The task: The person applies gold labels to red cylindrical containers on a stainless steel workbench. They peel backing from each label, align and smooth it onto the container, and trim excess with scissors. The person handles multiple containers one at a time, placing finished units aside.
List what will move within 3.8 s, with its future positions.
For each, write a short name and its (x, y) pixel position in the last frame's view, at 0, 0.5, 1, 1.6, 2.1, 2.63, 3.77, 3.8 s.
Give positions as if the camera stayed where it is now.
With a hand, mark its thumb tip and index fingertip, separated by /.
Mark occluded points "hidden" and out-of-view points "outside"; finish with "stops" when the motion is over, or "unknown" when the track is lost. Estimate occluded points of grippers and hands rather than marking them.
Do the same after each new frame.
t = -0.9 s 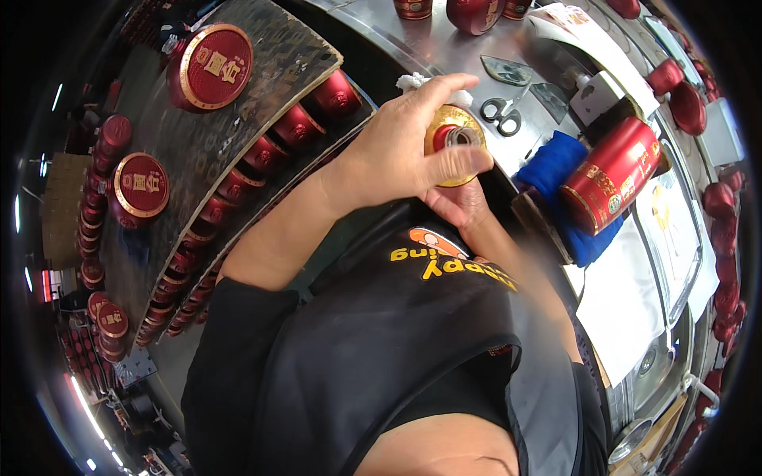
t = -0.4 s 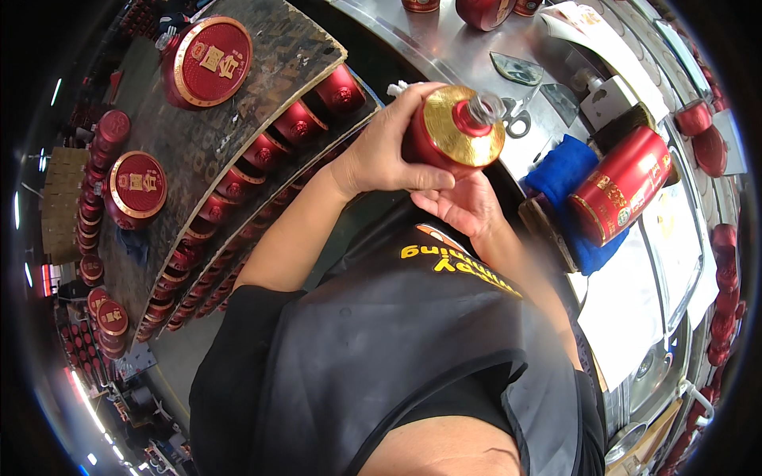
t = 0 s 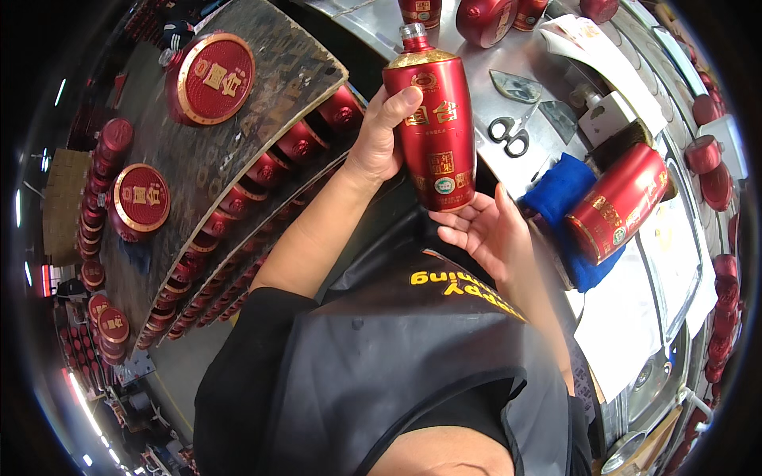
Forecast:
red bottle with gold shoulder and labels: (436, 129) (453, 131) (457, 131) (451, 133) (451, 125) (454, 58) hidden hidden
left hand: (414, 90)/(436, 74) (433, 72)/(454, 79) (433, 70)/(452, 74) (430, 75)/(453, 80) (440, 72)/(446, 68) (441, 23)/(442, 6) (624, 118)/(649, 49) (654, 126)/(677, 53)
right hand: (502, 179)/(447, 190) (505, 204)/(465, 202) (499, 208)/(467, 198) (475, 223)/(475, 217) (471, 223)/(469, 217) (480, 217)/(484, 203) outside unknown

